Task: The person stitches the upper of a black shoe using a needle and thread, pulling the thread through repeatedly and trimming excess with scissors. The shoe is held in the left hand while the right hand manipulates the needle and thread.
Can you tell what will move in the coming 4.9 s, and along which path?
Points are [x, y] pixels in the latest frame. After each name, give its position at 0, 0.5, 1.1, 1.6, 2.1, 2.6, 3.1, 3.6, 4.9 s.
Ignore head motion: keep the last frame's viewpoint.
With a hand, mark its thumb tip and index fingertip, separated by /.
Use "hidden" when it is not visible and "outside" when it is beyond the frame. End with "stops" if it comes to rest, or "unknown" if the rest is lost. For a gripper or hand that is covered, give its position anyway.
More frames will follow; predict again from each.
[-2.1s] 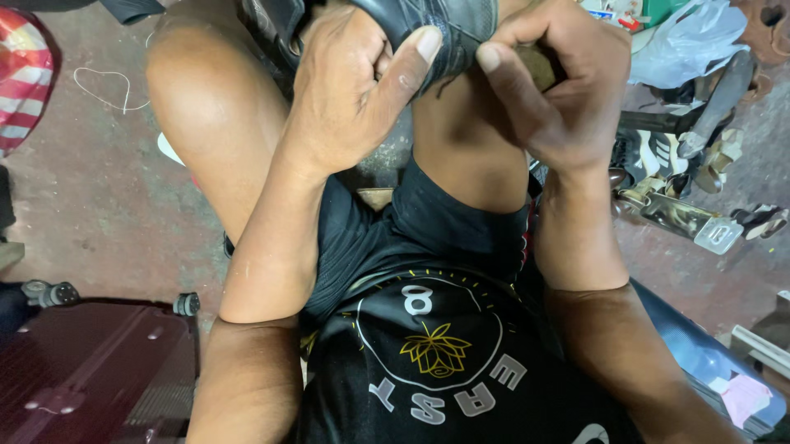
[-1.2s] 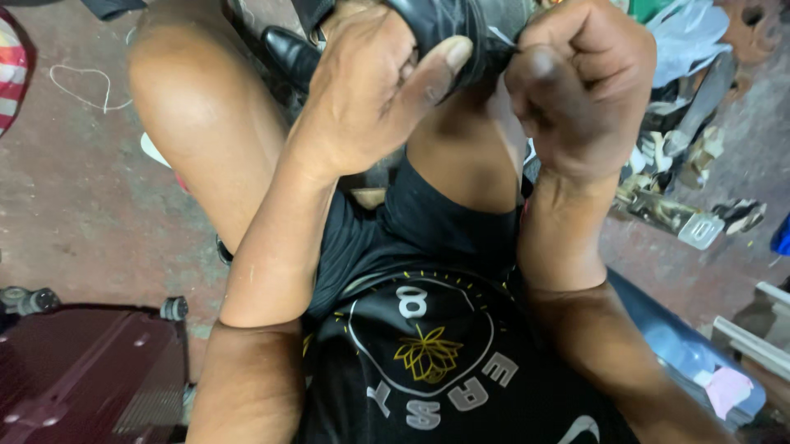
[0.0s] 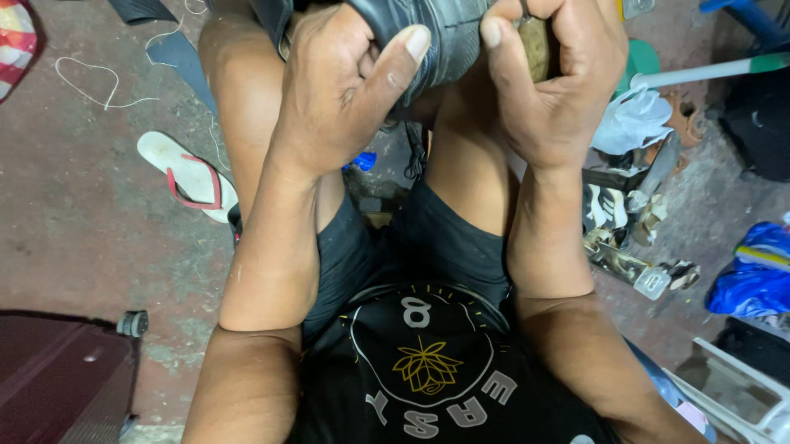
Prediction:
black leather shoe: [413, 35] outside outside outside [422, 3] [448, 44] [498, 72] [514, 73] [494, 57]
wooden-handled stitching awl: [532, 43] outside outside [574, 113] [556, 70] [594, 108] [597, 107] [640, 88] [564, 138]
left hand: [417, 37]/[385, 63] outside outside/[366, 9] [469, 53]/[407, 74] [483, 50]/[427, 74] [516, 102]/[457, 121] [516, 106]/[486, 108] [515, 96]/[503, 90] [510, 57]/[467, 83]
right hand: [491, 19]/[516, 25] outside outside [549, 84]/[559, 64] [544, 61]/[548, 34] [583, 109]/[588, 95] [556, 95]/[572, 106] [655, 65]/[613, 99] [543, 134]/[555, 130]

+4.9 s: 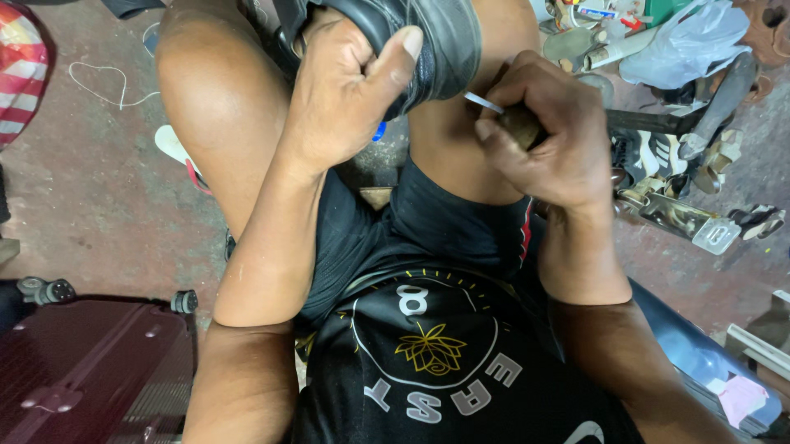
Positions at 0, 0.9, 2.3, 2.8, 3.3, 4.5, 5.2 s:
black leather shoe: [401, 37] [412, 55] [414, 28] [417, 26] [441, 17] [326, 20] [237, 39]
wooden-handled stitching awl: [515, 121] [543, 125] [533, 76] [562, 56] [563, 55] hidden [414, 65]
black thread: hidden [467, 114] [470, 91] [475, 91] [488, 123] hidden hidden
left hand: [418, 35]/[379, 73] [465, 85]/[439, 115] [462, 62]/[426, 89] [464, 67]/[438, 88] [475, 55]/[444, 68] [351, 48]/[330, 75] [251, 52]/[289, 74]
right hand: [488, 120]/[504, 112] [525, 102]/[519, 81] [517, 68]/[518, 54] [520, 50]/[529, 67] [561, 30]/[550, 70] outside/[558, 2] [355, 80]/[376, 0]

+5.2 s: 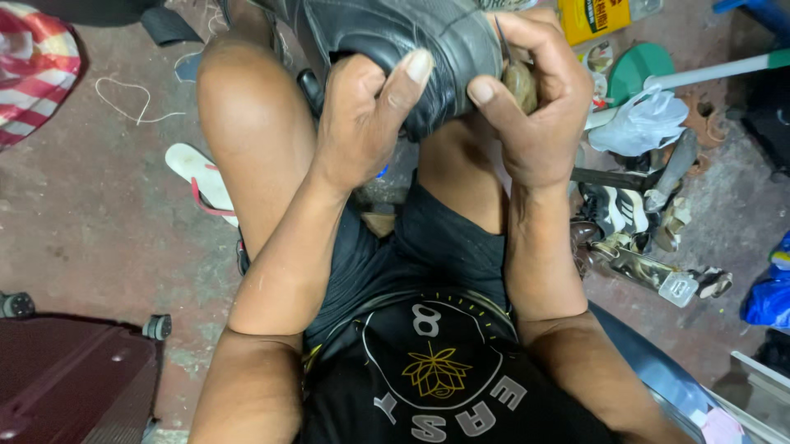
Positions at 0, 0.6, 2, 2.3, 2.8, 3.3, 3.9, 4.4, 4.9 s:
black leather shoe: [401, 43] [322, 45] [486, 57] [452, 53] [372, 90] [351, 91] [353, 84] [349, 80] [347, 76]
wooden-handled stitching awl: [518, 79] [493, 69] [582, 106] [547, 112] [532, 112] [477, 114] [469, 104] [464, 64] [462, 68]
left hand: [422, 50]/[420, 77] [379, 91]/[361, 110] [527, 106]/[496, 108] [477, 86]/[457, 79] [393, 107]/[376, 95] [384, 111]/[370, 106] [388, 103]/[373, 99] [375, 103]/[363, 92] [366, 99]/[357, 77]
right hand: [476, 84]/[492, 34] [453, 57]/[480, 28] [548, 109]/[565, 85] [514, 107]/[535, 109] [508, 107]/[514, 88] [457, 111]/[450, 88] [441, 104]/[451, 93] [437, 71]/[449, 71] [418, 63]/[434, 75]

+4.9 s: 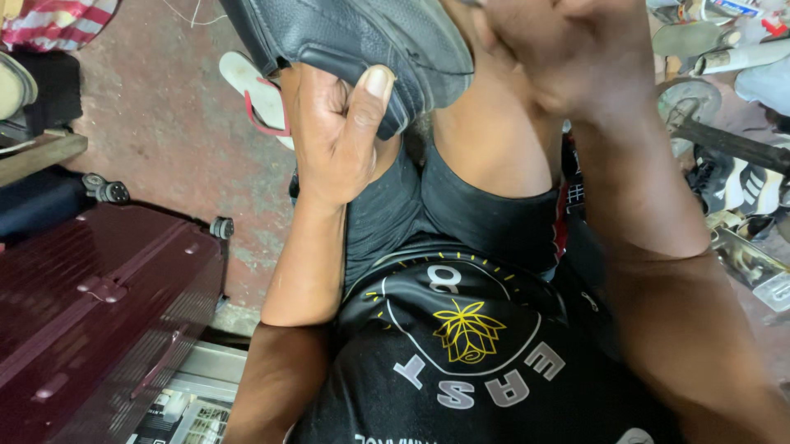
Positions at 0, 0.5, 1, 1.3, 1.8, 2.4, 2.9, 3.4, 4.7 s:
black leather shoe: [358, 43] [343, 37] [345, 41] [354, 40] [363, 37] [337, 33] [368, 44] [384, 53] [402, 70]
wooden-handled stitching awl: [515, 45] [508, 57] [512, 30] [518, 18] [537, 35] [478, 16] [481, 35] [507, 58] hidden
black thread: hidden hidden [423, 48] [437, 59] [441, 32] [419, 3] [441, 22] [453, 41] [464, 50]
left hand: [380, 78]/[373, 41] [374, 79]/[369, 46] [374, 79]/[366, 48] [373, 75]/[364, 32] [368, 57]/[361, 42] [348, 54]/[338, 41] [396, 76]/[380, 57] [385, 69]/[373, 34] [386, 69]/[365, 39]
right hand: [451, 35]/[475, 49] [467, 57]/[486, 53] [452, 43]/[468, 50] [463, 26]/[476, 45] outside/[528, 8] [437, 20]/[444, 27] [432, 43]/[457, 57] [474, 60]/[483, 46] [509, 35]/[519, 58]

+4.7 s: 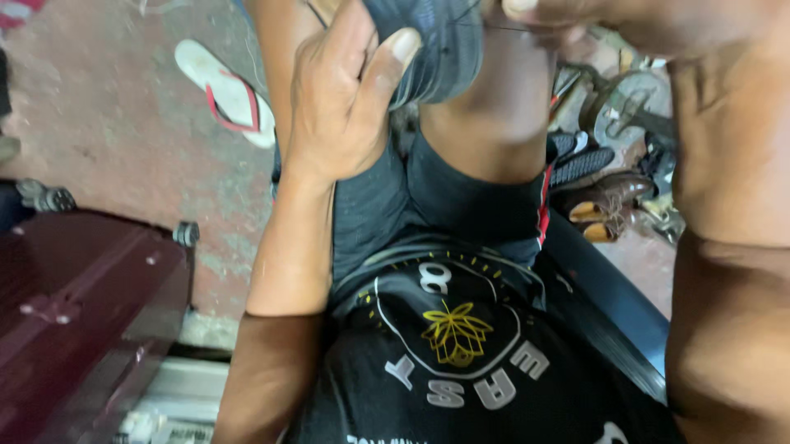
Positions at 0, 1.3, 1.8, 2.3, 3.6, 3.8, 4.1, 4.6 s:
black leather shoe: [420, 43] [427, 41] [403, 32] [367, 38] [380, 33] [378, 35] [378, 25] [381, 17]
wooden-handled stitching awl: hidden hidden hidden [725, 106] [510, 42] [513, 12] [499, 8] [510, 1]
black thread: [484, 22] hidden [477, 46] [317, 48] [329, 55] [325, 55] [336, 46] [358, 48]
left hand: [405, 42]/[380, 11] [408, 48]/outside [400, 35]/[382, 33] [357, 39]/[366, 41] [385, 45]/[382, 37] [376, 40]/[378, 26] [373, 32]/[370, 4] [367, 29]/outside

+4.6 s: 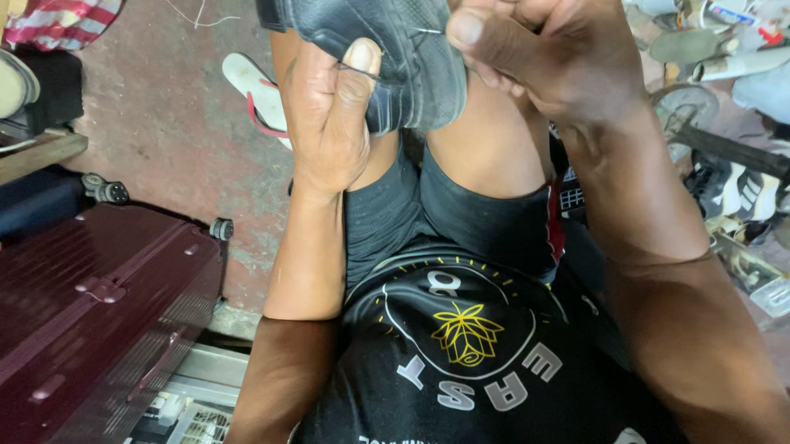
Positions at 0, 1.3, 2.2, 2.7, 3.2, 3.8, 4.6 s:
black leather shoe: [377, 43] [372, 40] [398, 29] [495, 28] outside outside outside
large metal scissors: hidden hidden hidden [527, 106] [527, 106] [534, 100] [543, 91]
black thread: [355, 70] hidden hidden hidden hidden outside outside
left hand: [362, 55]/[370, 15] [364, 51]/[362, 25] [401, 56]/[353, 19] [487, 51]/[486, 25] [482, 4]/[446, 19] outside outside
right hand: [457, 29]/[478, 65] [466, 1]/[474, 45] unknown

